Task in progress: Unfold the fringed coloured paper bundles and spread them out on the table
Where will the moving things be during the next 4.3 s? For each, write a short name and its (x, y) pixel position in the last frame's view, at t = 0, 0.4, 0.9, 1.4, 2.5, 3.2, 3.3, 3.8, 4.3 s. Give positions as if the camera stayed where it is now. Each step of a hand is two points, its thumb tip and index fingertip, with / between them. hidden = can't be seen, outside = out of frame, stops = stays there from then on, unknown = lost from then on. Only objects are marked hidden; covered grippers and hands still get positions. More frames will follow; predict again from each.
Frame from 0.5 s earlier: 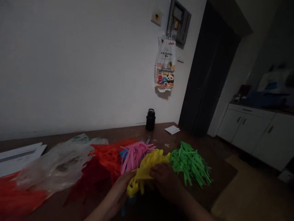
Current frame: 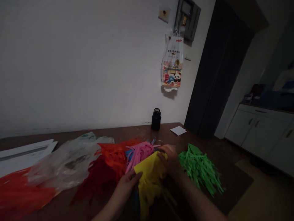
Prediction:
yellow fringed paper sheet: (151, 174) (148, 172) (149, 175) (149, 176) (148, 176) (147, 176) (147, 175) (150, 178) (155, 167)
yellow fringed paper bundle: (153, 169) (163, 160) (163, 160) (163, 160) (168, 161) stops
left hand: (147, 171)/(145, 178) (145, 170)/(145, 171) stops
right hand: (157, 154)/(154, 151) (140, 184)/(147, 173) (146, 180)/(147, 178) (149, 177)/(148, 182) (153, 172)/(153, 173) (152, 179)/(145, 160) (152, 178)/(146, 159) (155, 169)/(151, 168) (170, 148)/(167, 150)

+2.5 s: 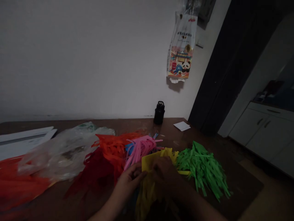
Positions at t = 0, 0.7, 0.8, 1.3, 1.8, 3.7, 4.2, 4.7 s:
yellow fringed paper sheet: (149, 173) (147, 174) (147, 173) (151, 176) (157, 165) outside outside outside
right hand: (155, 170)/(154, 172) (153, 178)/(146, 157) (153, 177)/(147, 156) (156, 167)/(153, 165) (175, 145)/(170, 147) outside outside outside

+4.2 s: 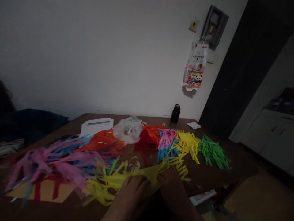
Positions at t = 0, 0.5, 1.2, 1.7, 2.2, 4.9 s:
left hand: (141, 195)/(150, 182) (136, 191)/(139, 194) (137, 188)/(140, 191) (137, 187)/(140, 190) (137, 186)/(140, 189) (129, 176)/(135, 174)
right hand: (161, 178)/(158, 183) (155, 192)/(153, 185) (157, 194)/(156, 196) (158, 192)/(156, 196) (153, 194)/(153, 197) (158, 172)/(155, 170)

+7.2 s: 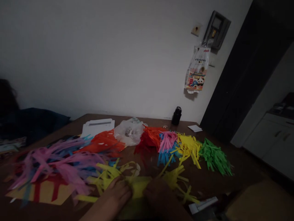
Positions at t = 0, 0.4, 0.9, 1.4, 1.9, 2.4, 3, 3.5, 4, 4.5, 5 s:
yellow fringed paper sheet: (139, 192) (140, 192) (137, 192) (138, 190) (139, 193) (137, 192) (136, 188) (139, 190) (140, 188) (140, 182) (147, 178)
left hand: (130, 191)/(131, 196) (127, 184)/(131, 185) (127, 184)/(131, 180) (136, 185)/(135, 190) (130, 185)/(131, 190) (130, 181)/(134, 183) (134, 183)/(134, 189) (132, 183)/(132, 186) (132, 182)/(134, 187) (136, 188)/(139, 192) (135, 187)/(142, 173)
right hand: (144, 194)/(146, 197) (153, 181)/(153, 185) (143, 188)/(145, 193) (140, 185)/(141, 190) (151, 183)/(152, 186) (140, 187)/(142, 191) (137, 184)/(139, 188) (150, 183)/(149, 184) (146, 182)/(146, 183) (144, 170)/(146, 175) (207, 137)/(205, 137)

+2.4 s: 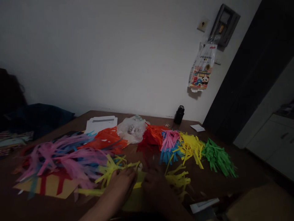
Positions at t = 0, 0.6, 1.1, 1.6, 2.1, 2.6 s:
yellow fringed paper sheet: (139, 189) (138, 185) (141, 187) (142, 186) (142, 180) (149, 176)
left hand: (133, 179)/(136, 180) (136, 180)/(136, 186) (134, 180)/(134, 183) (134, 180)/(136, 184) (138, 185)/(141, 189) (137, 184)/(144, 171)
right hand: (142, 185)/(144, 189) (139, 182)/(141, 186) (152, 181)/(151, 182) (148, 180)/(148, 180) (147, 168)/(148, 173) (212, 138)/(209, 137)

